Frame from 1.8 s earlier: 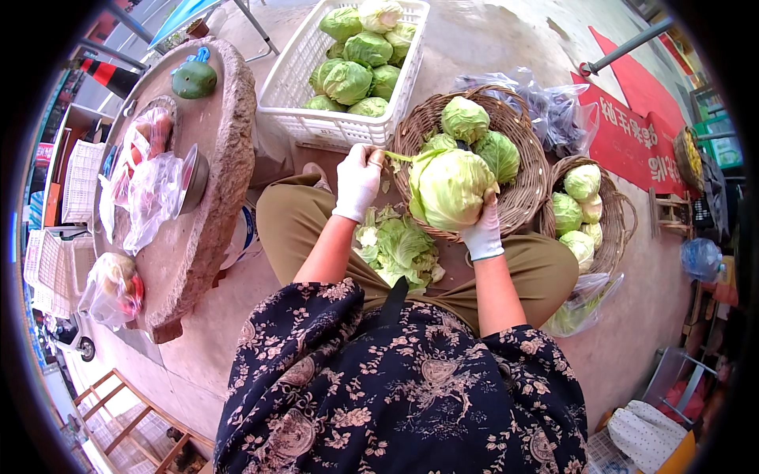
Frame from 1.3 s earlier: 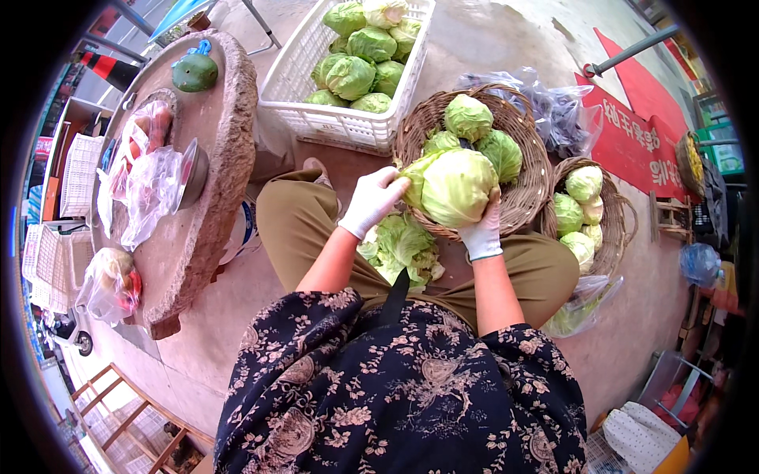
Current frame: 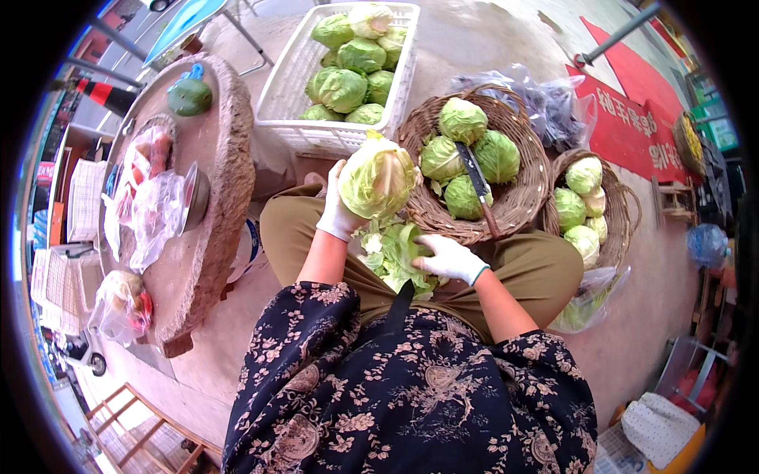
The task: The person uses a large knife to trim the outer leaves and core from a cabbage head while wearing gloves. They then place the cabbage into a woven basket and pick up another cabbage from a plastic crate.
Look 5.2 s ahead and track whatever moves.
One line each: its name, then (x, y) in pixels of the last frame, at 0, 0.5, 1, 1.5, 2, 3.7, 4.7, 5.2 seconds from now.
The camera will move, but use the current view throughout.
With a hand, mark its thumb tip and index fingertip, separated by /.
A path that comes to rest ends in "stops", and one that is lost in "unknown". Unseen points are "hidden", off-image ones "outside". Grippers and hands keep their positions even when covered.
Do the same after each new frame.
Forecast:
pale green cabbage: (377, 179) (605, 180) (607, 217) (598, 221) stops
large leafy pale green cabbage: (463, 121) (463, 121) (463, 121) (463, 121) (463, 121) (390, 168) (405, 190) (395, 177)
large knife with wooden handle: (477, 180) (477, 180) (477, 180) (477, 180) (486, 167) (481, 173) (464, 179) (464, 179)
left hand: (344, 162)/(377, 152) (566, 159)/(560, 135) (530, 167)/(531, 181) (468, 166)/(476, 173) (394, 147)/(403, 150) (338, 169)/(364, 153) (353, 182)/(389, 162) (344, 174)/(375, 155)
right hand: (413, 256)/(418, 230) (620, 205)/(589, 171) (604, 211)/(614, 232) (534, 193)/(538, 196) (493, 216)/(500, 219) (478, 197)/(493, 193) (477, 184)/(471, 184) (404, 223)/(418, 200)

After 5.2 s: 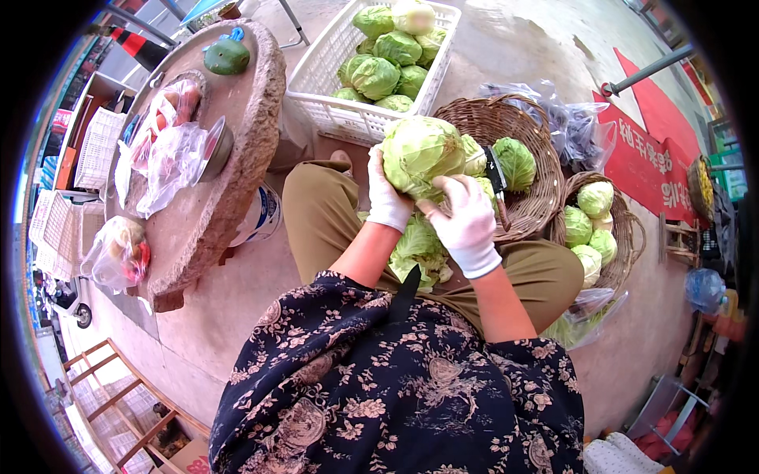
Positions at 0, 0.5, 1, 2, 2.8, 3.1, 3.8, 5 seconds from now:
large leafy pale green cabbage: (422, 156) (418, 171) (409, 174) (436, 175) (422, 182) (413, 175) (400, 150) (442, 179)
green cabbage leaf: hidden (449, 168) (480, 177) hidden hidden hidden hidden hidden
small cabbage leaf scrap: hidden hidden hidden hidden (464, 177) (517, 176) hidden hidden
left hand: (372, 149)/(404, 137) (379, 156)/(393, 151) (373, 159)/(400, 148) (389, 150)/(385, 126) (371, 165)/(415, 161) (369, 166)/(406, 154) (369, 157)/(368, 139) (408, 144)/(428, 148)
right hand: (424, 202)/(442, 182) (466, 173)/(471, 169) (527, 172)/(520, 174) (501, 183)/(464, 157) (494, 166)/(481, 163) (523, 170)/(515, 164) (419, 175)/(444, 168) (496, 159)/(450, 153)

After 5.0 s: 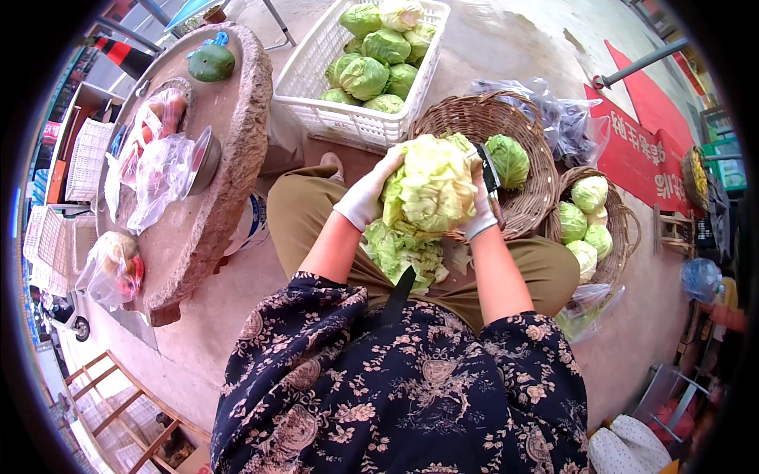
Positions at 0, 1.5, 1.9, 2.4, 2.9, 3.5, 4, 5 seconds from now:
large leafy pale green cabbage: (432, 184) (450, 214) (443, 207) (426, 210) (418, 198) (411, 187) (413, 185) (383, 160)
left hand: (396, 150)/(416, 152) (408, 183)/(409, 169) (410, 175)/(406, 172) (402, 184)/(406, 179) (402, 191)/(388, 169) (410, 207)/(379, 173) (413, 203)/(384, 165) (348, 164)/(358, 142)
right hand: (486, 161)/(439, 155) (483, 196)/(457, 179) (471, 200)/(445, 186) (463, 201)/(452, 175) (432, 196)/(453, 173) (421, 207)/(439, 192) (424, 203)/(446, 187) (430, 226)/(442, 180)

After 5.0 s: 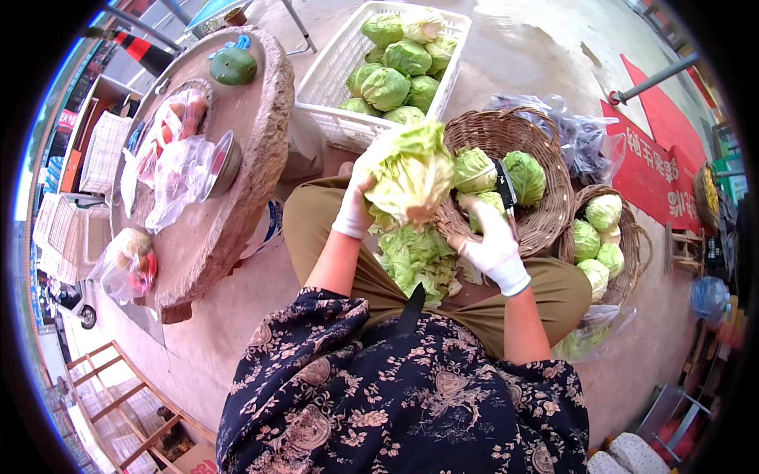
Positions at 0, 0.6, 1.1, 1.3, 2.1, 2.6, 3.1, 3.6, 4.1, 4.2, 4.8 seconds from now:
large leafy pale green cabbage: (409, 174) (390, 177) (413, 183) (419, 191) (421, 198) (425, 197) (427, 198) (428, 199) (430, 201) (432, 204) (427, 200)
large knife with wooden handle: (505, 191) (505, 191) (505, 191) (505, 191) (506, 188) (489, 165) (471, 193) (467, 197) (465, 194) (464, 187) (463, 207)
green cabbage leaf: hidden (506, 186) (424, 256) (424, 256) hidden hidden hidden hidden hidden hidden hidden
left hand: (374, 176)/(384, 154) (343, 175)/(373, 165) (378, 176)/(397, 171) (396, 200)/(379, 191) (398, 186)/(391, 178) (419, 205)/(405, 172) (425, 197)/(406, 176) (428, 195)/(410, 178) (431, 200)/(411, 182) (434, 201)/(415, 182) (426, 197)/(408, 179)
right hand: (453, 243)/(467, 197) (531, 186)/(527, 178) (414, 210)/(450, 169) (433, 191)/(445, 173) (502, 221)/(507, 223) (480, 215)/(484, 222) (471, 234)/(479, 240) (469, 246)/(479, 250) (468, 240)/(476, 247) (462, 223)/(470, 229) (457, 227)/(463, 230)

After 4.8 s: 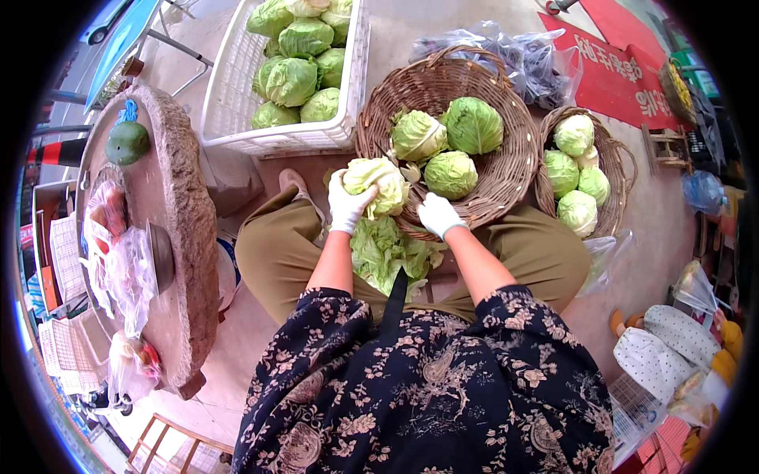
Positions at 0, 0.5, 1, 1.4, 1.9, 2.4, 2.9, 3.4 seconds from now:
large leafy pale green cabbage: (376, 187) (384, 182) (397, 195) (388, 183) (392, 195) (390, 197) (351, 195) (356, 212)
large knife with wooden handle: (416, 190) (452, 161) (441, 181) (415, 229) stops
pale cabbage leaf: hidden hidden hidden hidden hidden hidden (448, 265) (375, 304)
left hand: (374, 185)/(348, 171) (343, 180)/(363, 166) (365, 179)/(385, 162) (350, 186)/(385, 169) (320, 192)/(339, 159) (342, 201)/(363, 168) (287, 217)/(323, 174) (300, 211)/(330, 177)
right hand: (418, 204)/(426, 203) (466, 196)/(475, 188) (417, 199)/(422, 182) (453, 230)/(434, 224) (456, 200)/(414, 162) (372, 258)/(412, 190) (510, 214)/(483, 229) (384, 235)/(390, 171)

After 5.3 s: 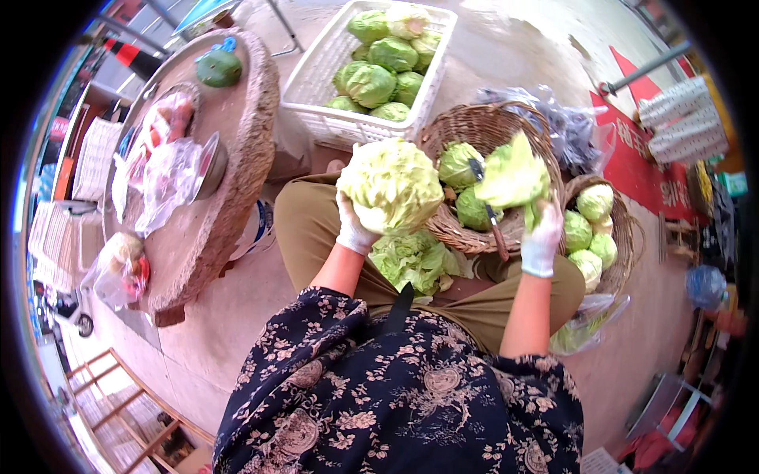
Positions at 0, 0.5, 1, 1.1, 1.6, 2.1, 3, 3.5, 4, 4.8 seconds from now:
large leafy pale green cabbage: (391, 186) (395, 178) (399, 192) (401, 191) (407, 197) (393, 174) (381, 162) (405, 186) (601, 201) (598, 285)
pale cabbage leaf: (512, 175) (397, 246) (397, 246) (397, 246) (397, 246) (397, 246) hidden hidden hidden hidden
pale cabbage leaf piece: hidden hidden hidden hidden hidden (500, 225) (400, 255) hidden hidden hidden
left hand: (334, 182)/(377, 165) (341, 176)/(376, 159) (365, 186)/(385, 167) (369, 184)/(392, 166) (374, 188)/(394, 172) (340, 172)/(376, 150) (339, 162)/(375, 145) (359, 178)/(389, 167) (573, 140)/(588, 144) (571, 210)/(567, 222)
right hand: (531, 204)/(531, 197) (427, 210)/(441, 183) (416, 205)/(421, 195) (426, 201)/(433, 193) (413, 225)/(426, 198) (515, 217)/(503, 207) (412, 263)/(409, 248) (417, 189)/(451, 154) (633, 217)/(617, 195) (607, 296)/(596, 307)

